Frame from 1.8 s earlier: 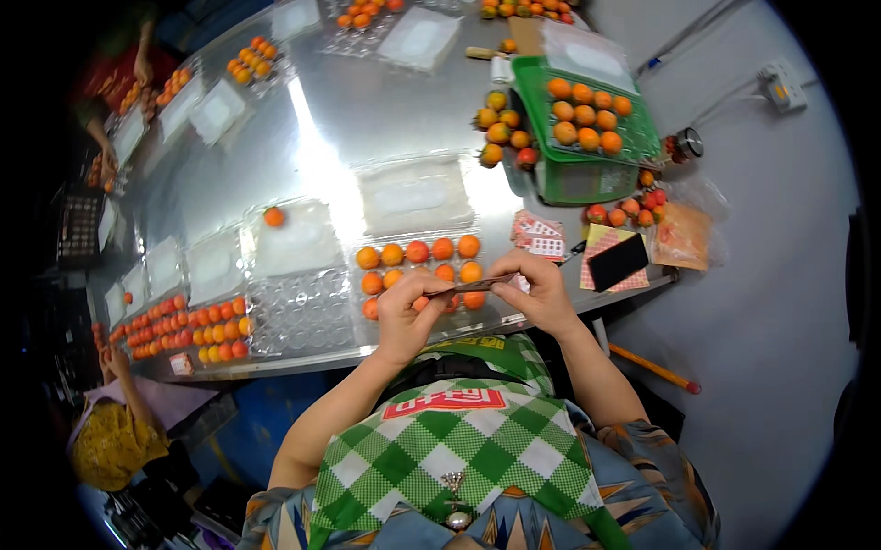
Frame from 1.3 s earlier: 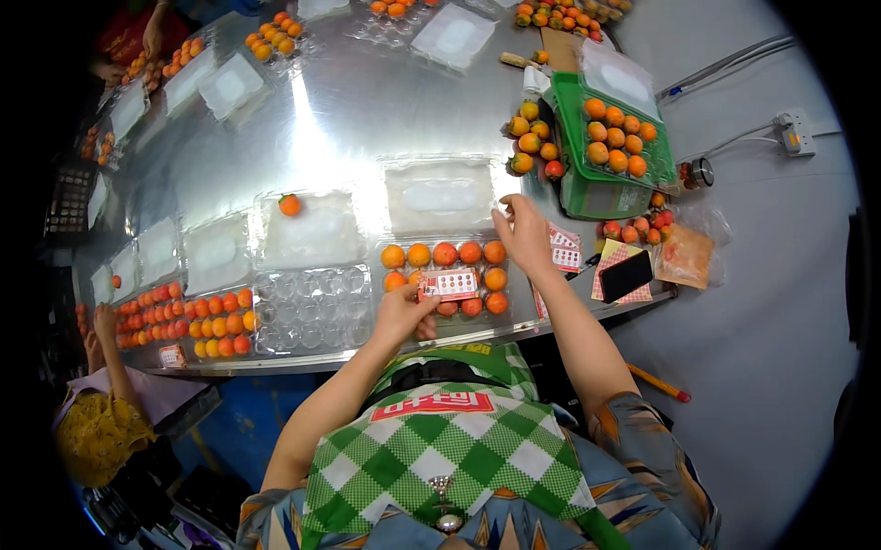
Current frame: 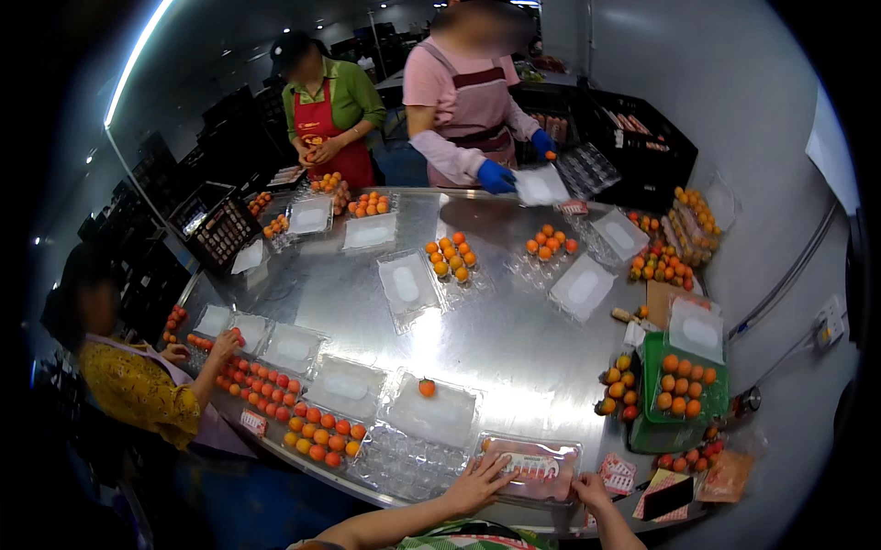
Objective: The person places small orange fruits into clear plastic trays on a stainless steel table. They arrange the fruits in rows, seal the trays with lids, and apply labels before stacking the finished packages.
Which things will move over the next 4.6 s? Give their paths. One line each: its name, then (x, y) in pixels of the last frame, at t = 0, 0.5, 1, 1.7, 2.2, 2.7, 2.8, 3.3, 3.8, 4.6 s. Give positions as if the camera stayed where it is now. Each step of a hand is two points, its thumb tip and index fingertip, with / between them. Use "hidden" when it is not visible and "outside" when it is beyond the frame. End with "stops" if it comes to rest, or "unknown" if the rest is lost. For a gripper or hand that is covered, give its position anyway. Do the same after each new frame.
clear clamshell box of orange and red fruits: (530, 467) (525, 442) (524, 433) (525, 440) (487, 452) (361, 433) (350, 432) (358, 430) (362, 431) (393, 456)
left hand: (497, 495)/(518, 468) (499, 479)/(514, 452) (495, 475)/(502, 448) (491, 446)/(493, 414) (484, 424)/(510, 432) (352, 421)/(415, 432) (339, 416)/(402, 433) (352, 408)/(415, 432) (357, 416)/(410, 443) (392, 435)/(416, 461)
right hand: (571, 481)/(571, 487) (554, 471)/(544, 478) (562, 450)/(554, 457) (496, 476)/(496, 482) (499, 506)/(508, 477) (372, 519)/(373, 492) (361, 519)/(360, 494) (357, 524)/(362, 503) (359, 522)/(364, 506) (362, 522)/(372, 506)

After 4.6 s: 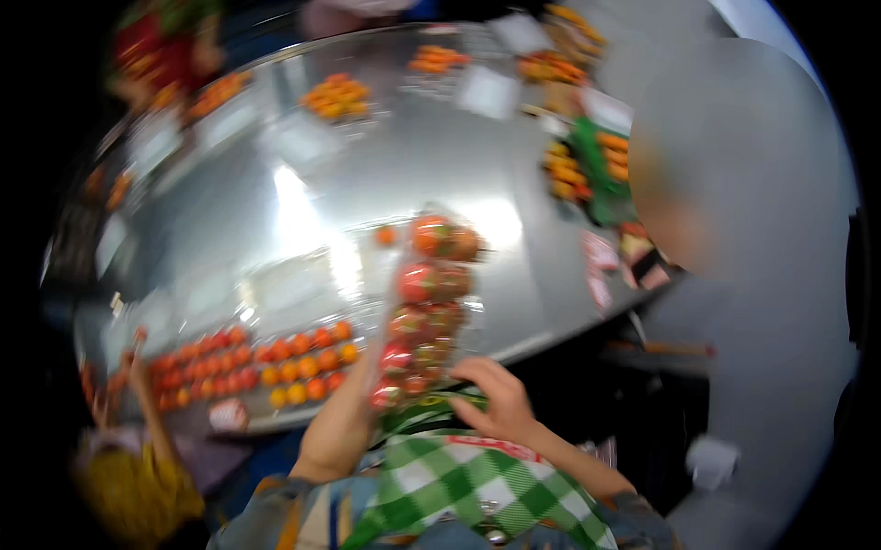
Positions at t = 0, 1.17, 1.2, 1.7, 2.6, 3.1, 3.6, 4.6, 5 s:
clear clamshell box of orange and red fruits: (424, 309) (592, 501) (590, 499) (590, 478) hidden hidden hidden hidden hidden
clear clamshell box of red fruits: (209, 341) (209, 341) (209, 341) (209, 341) (209, 341) (209, 341) (209, 341) (219, 357) (198, 348)
left hand: (409, 285)/(449, 298) (432, 403)/(439, 383) (433, 410)/(440, 390) (465, 478)/(465, 455) (434, 447)/(430, 426) (312, 402)/(315, 395) (247, 428)/(245, 423) (229, 426)/(238, 410) (216, 410)/(228, 386)
right hand: (456, 400)/(454, 372) (587, 518)/(597, 512) (586, 517)/(595, 510) (592, 479)/(596, 474) (626, 451)/(639, 445) (507, 346)/(505, 324) (310, 120)/(317, 102) (218, 291)/(226, 287) (190, 278)/(192, 275)

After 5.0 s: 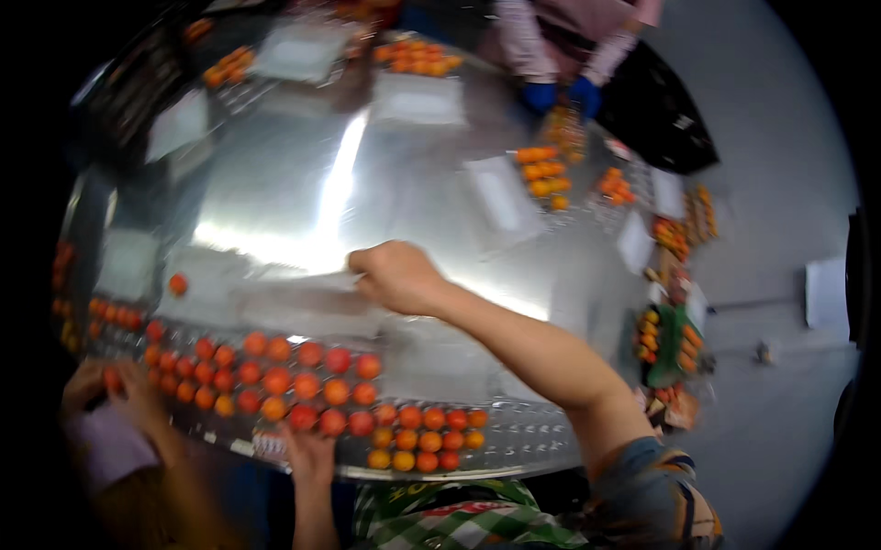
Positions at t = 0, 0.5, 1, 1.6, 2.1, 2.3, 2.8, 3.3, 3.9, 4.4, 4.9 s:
clear clamshell box of red fruits: (310, 357) (475, 380) (597, 389) (598, 391) (605, 376) (601, 360) (582, 354) (585, 367) (593, 393) (602, 395) (602, 395)
small orange fruit: (544, 346) (544, 346) (544, 346) (544, 346) (544, 346) (544, 346) (544, 346) (544, 346) (544, 346) (544, 346) (546, 365)
left hand: (279, 422)/(302, 398) (426, 395)/(455, 385) (589, 400)/(590, 397) (587, 394)/(585, 391) (615, 379)/(605, 376) (618, 356)/(607, 354) (559, 431)/(562, 423) (561, 424)/(565, 412) (575, 442)/(580, 432) (569, 447)/(573, 435) (543, 435)/(538, 417)
right hand: (365, 281)/(363, 274) (546, 395)/(543, 377) (620, 415)/(625, 400) (611, 423)/(617, 402) (621, 393)/(618, 364) (617, 356)/(608, 336) (605, 333)/(595, 324) (611, 344)/(602, 338) (596, 454)/(595, 439) (575, 384)/(575, 364) (553, 359)/(534, 364)

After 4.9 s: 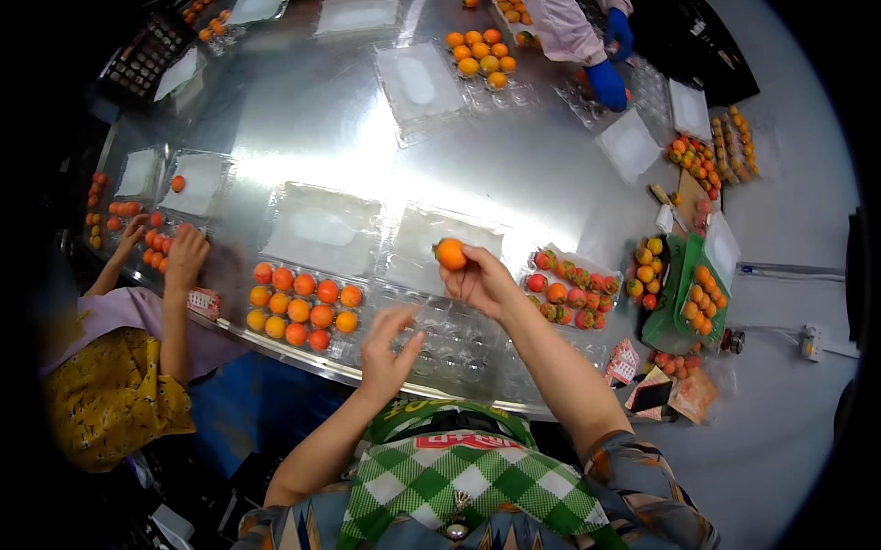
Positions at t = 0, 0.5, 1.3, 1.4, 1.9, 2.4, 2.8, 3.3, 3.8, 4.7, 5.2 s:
empty clear clamshell box: (440, 296) (440, 296) (438, 302) (444, 301) (451, 300) (458, 297) (580, 309) (704, 394) (665, 402) (672, 403) (672, 403)
small orange fruit: (450, 253) (448, 306) (424, 352) (435, 357) (473, 373) (459, 376) (446, 411) (496, 409) (513, 407) (550, 395) (552, 400)
left hand: (422, 339)/(417, 312) (427, 287)/(453, 282) (407, 345)/(429, 320) (415, 349)/(440, 327) (482, 392)/(476, 351) (463, 387)/(462, 350) (431, 415)/(428, 384) (486, 411)/(482, 382) (508, 407)/(502, 379) (545, 411)/(549, 373) (533, 415)/(547, 379)
right hand: (458, 245)/(440, 251) (481, 323)/(473, 322) (483, 339)/(493, 312) (490, 336)/(491, 313) (494, 331)/(492, 313) (498, 329)/(495, 312) (610, 345)/(614, 324) (703, 448)/(712, 441) (645, 433)/(650, 433) (649, 410)/(652, 405) (550, 411)/(558, 383)

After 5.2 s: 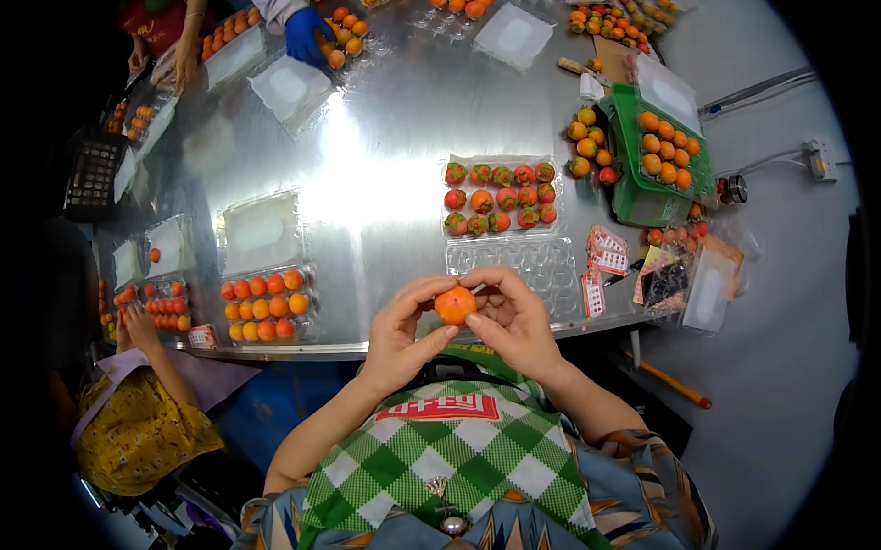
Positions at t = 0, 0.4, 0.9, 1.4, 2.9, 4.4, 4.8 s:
small orange fruit: (456, 304) (454, 311) (442, 309) (444, 305) (498, 257) (430, 312) (414, 273)
left hand: (456, 331)/(452, 284) (455, 331)/(453, 293) (451, 331)/(439, 292) (448, 331)/(438, 289) (418, 288)/(411, 289) (437, 326)/(427, 296) (417, 286)/(411, 266)
right hand: (470, 320)/(466, 284) (462, 320)/(464, 286) (462, 312)/(451, 287) (452, 312)/(451, 282) (495, 273)/(502, 243) (440, 313)/(428, 292) (510, 262)/(513, 246)

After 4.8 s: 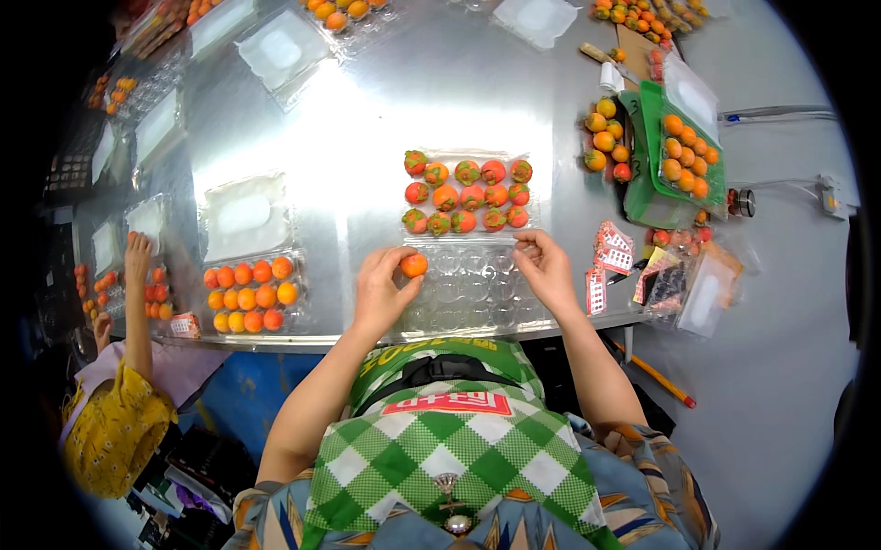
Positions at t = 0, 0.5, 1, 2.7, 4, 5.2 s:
small red fruit with green calyx: (518, 216) (517, 215) (516, 216) (503, 271) (473, 259) (474, 266)
small orange-red fruit with green calyx: (494, 220) (494, 220) (494, 220) (434, 285) (450, 262) (448, 265)
small red fruit with green calyx: (464, 221) (464, 221) (464, 221) (464, 221) (464, 221) (444, 324)
left hand: (415, 278)/(410, 256) (418, 277)/(418, 252) (417, 275)/(421, 248) (422, 283)/(441, 261) (446, 272)/(453, 254) (449, 313)/(457, 308)
right hand: (516, 256)/(519, 238) (517, 237)/(527, 210) (510, 229)/(526, 210) (518, 246)/(483, 257) (472, 271)/(477, 248) (441, 337)/(449, 308)

